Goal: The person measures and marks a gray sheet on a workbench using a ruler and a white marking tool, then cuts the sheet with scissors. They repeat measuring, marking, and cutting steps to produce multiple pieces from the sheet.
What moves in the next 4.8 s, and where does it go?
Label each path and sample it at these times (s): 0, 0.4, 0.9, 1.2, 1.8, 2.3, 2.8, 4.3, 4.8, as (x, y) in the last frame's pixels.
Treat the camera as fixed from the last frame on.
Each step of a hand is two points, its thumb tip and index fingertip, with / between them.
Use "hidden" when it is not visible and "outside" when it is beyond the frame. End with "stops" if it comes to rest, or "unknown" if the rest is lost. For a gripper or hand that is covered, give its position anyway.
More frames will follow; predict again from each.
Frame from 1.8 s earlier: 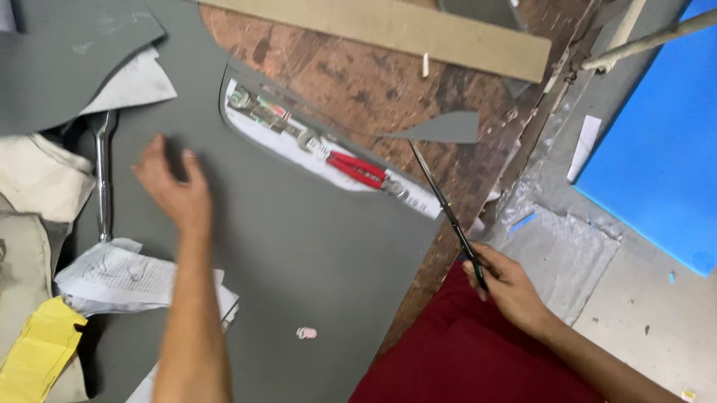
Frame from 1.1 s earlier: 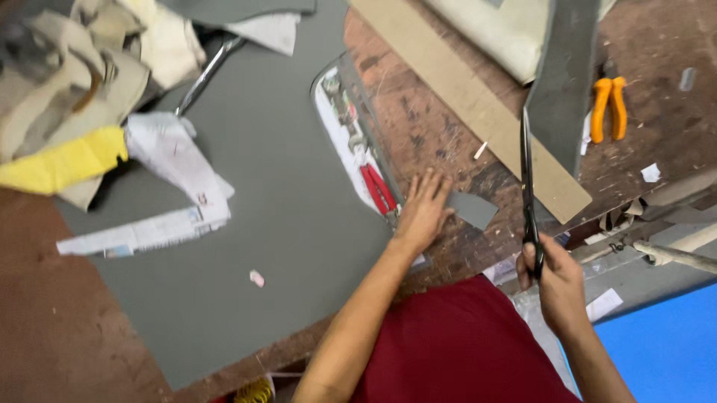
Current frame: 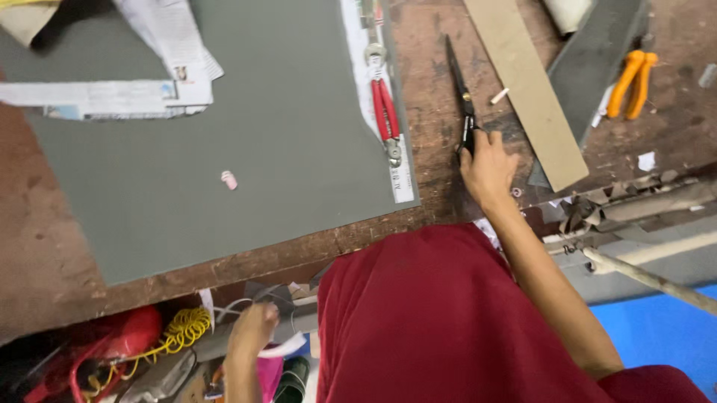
white chalk stick: (500, 96) (497, 96) (499, 88) (474, 103) hidden hidden hidden (406, 139) (406, 168)
red-handled pliers: (387, 118) (387, 118) (374, 116) (313, 149) (296, 164) stops
steel open-end wrench: (373, 31) (373, 31) (373, 31) (373, 31) (358, 14) outside (431, 44) stops
newspaper template strip with colorful headline: (365, 76) (365, 76) (365, 76) (365, 76) (365, 76) (372, 63) (374, 51) (291, 105) (291, 105)
long curved gray cut strip: (399, 84) (399, 84) (399, 84) (399, 84) (399, 84) (391, 71) (394, 56) (382, 86) (382, 86)
left hand: (271, 313)/(270, 314) (380, 150)/(368, 135) (380, 148)/(351, 132) (306, 180)/(292, 166) (346, 142)/(328, 125) (373, 116)/(345, 105) (377, 96)/(351, 83) (403, 179)/(384, 115) (409, 203)/(398, 126)
right hand: (462, 152)/(477, 134) (477, 103)/(501, 89) (485, 103)/(486, 80) (469, 115)/(453, 104) (340, 31)/(355, 29) (385, 12)/(405, 4) (436, 57)/(437, 47) (414, 149)/(411, 146) (415, 178)/(414, 174)

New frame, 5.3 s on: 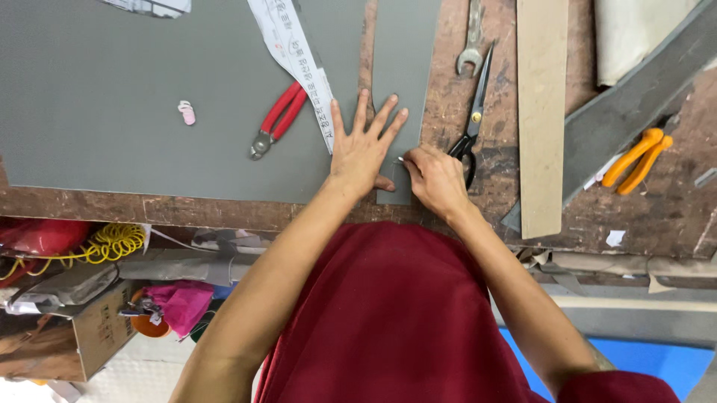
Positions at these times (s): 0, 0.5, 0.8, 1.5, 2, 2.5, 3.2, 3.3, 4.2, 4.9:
white chalk stick: (401, 160) (400, 175) (408, 169) (403, 192) (398, 187) (417, 189) (463, 148) (463, 147) hidden hidden
newspaper template strip with colorful headline: (291, 47) (291, 47) (291, 47) (291, 47) (291, 47) (291, 47) (291, 47) (291, 47) (280, 27) (295, 46)
left hand: (387, 192)/(404, 109) (388, 193)/(404, 109) (388, 193)/(405, 109) (385, 198)/(401, 128) (384, 201)/(405, 123) (384, 202)/(404, 125) (338, 160)/(341, 132) (342, 170)/(347, 145) (316, 89)/(325, 53) (386, 191)/(413, 129)
right hand: (403, 167)/(404, 165) (407, 175)/(407, 174) (414, 168)/(415, 166) (410, 196)/(407, 193) (402, 193)/(404, 187) (419, 194)/(423, 192) (459, 153)/(462, 151) (457, 151)/(461, 150) (475, 151)/(466, 140) (412, 204)/(399, 168)

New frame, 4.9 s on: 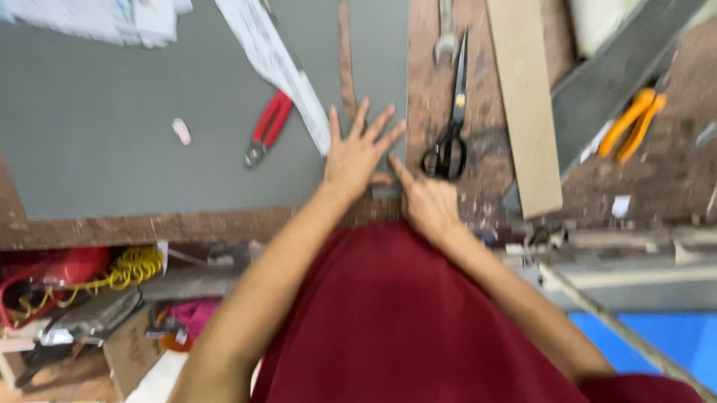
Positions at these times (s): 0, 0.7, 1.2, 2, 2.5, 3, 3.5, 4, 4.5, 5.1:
white chalk stick: hidden hidden hidden (430, 182) (411, 159) (397, 162) (413, 165) (426, 172) (435, 181) (497, 85)
right hand: (412, 196)/(395, 162) (414, 196)/(406, 165) (412, 201)/(407, 163) (418, 189)/(420, 169) (414, 163)/(414, 151) (400, 164)/(403, 163) (418, 165)/(421, 161) (423, 164)/(423, 166) (422, 161)/(422, 160) (488, 79)/(495, 60)

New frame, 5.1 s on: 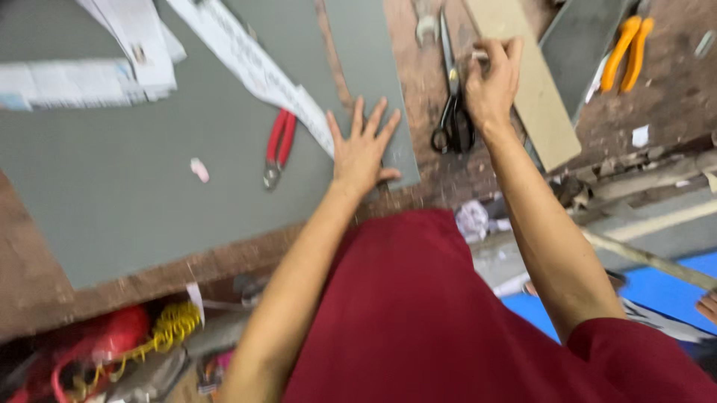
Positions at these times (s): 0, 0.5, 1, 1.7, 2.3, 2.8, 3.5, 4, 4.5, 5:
white chalk stick: (479, 55) (485, 67) (485, 67) (485, 67) (485, 67) (485, 67) (485, 67) (485, 67) (485, 65) (406, 139)
left hand: (398, 181)/(399, 109) (393, 180)/(404, 114) (394, 181)/(403, 116) (393, 178)/(406, 114) (401, 177)/(404, 103) (399, 177)/(399, 103) (399, 158)/(401, 95) (409, 181)/(411, 103) (400, 158)/(392, 103) (402, 176)/(393, 110)
right hand: (469, 53)/(470, 33) (421, 186)/(399, 150) (413, 180)/(400, 142) (411, 185)/(406, 143) (415, 169)/(412, 131) (414, 172)/(399, 134) (414, 170)/(398, 134) (482, 111)/(475, 87) (481, 52)/(483, 42) (408, 140)/(401, 132)

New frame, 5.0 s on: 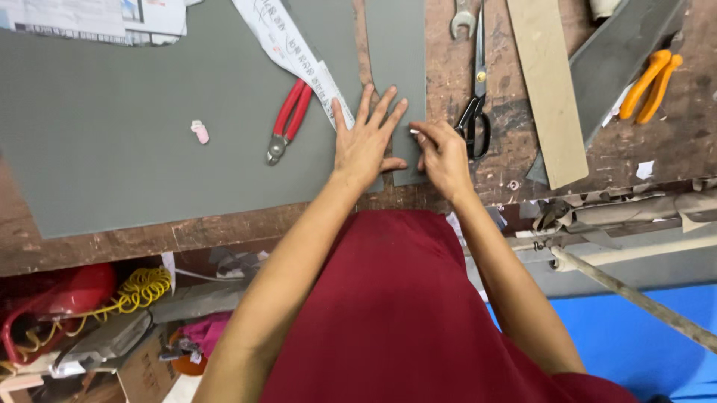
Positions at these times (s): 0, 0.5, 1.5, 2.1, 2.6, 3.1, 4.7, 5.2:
white chalk stick: (414, 132) (403, 130) (405, 140) (429, 135) (444, 149) hidden hidden hidden
long curved gray cut strip: (397, 50) (397, 50) (397, 50) (397, 50) (397, 50) (397, 50) outside hidden
left hand: (402, 169)/(405, 100) (403, 170)/(404, 100) (403, 169)/(406, 99) (403, 170)/(406, 101) (370, 133)/(375, 104) (371, 123)/(386, 76) outside (381, 109)/(371, 86)
right hand: (415, 133)/(410, 124) (406, 129)/(404, 120) (414, 140)/(412, 135) (437, 134)/(432, 138) (449, 151)/(445, 147) (514, 113)/(508, 100) (445, 34)/(439, 20) unknown

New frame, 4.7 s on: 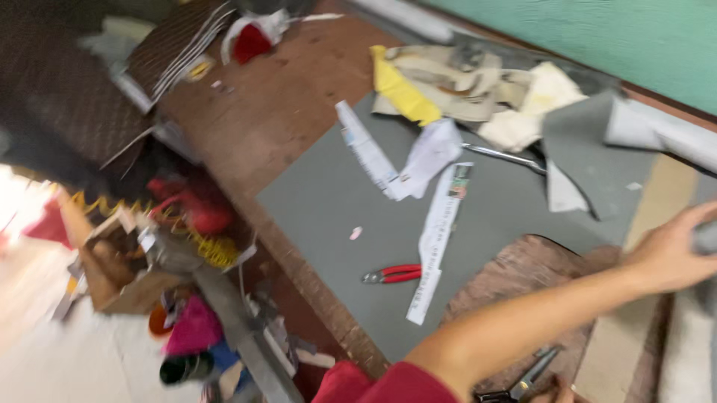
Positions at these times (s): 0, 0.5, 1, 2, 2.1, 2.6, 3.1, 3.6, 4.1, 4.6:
white chalk stick: hidden hidden hidden (498, 360) (477, 344) hidden hidden hidden (461, 375) hidden
red-handled pliers: (394, 274) (394, 274) (394, 274) (394, 274) (411, 279) (427, 282) (368, 184) (358, 192) stops
newspaper template strip with colorful headline: (439, 233) (439, 233) (439, 233) (439, 233) (439, 233) (457, 240) (464, 243) (465, 260) (482, 247) (463, 292)
left hand: outside (466, 342)/(473, 325) (217, 219)/(174, 195) (382, 310)/(385, 287) (393, 302)/(394, 276) (426, 293)/(420, 279) (372, 194)/(367, 180) (448, 293)/(463, 251) (465, 269)/(476, 244) (446, 305)/(458, 299)

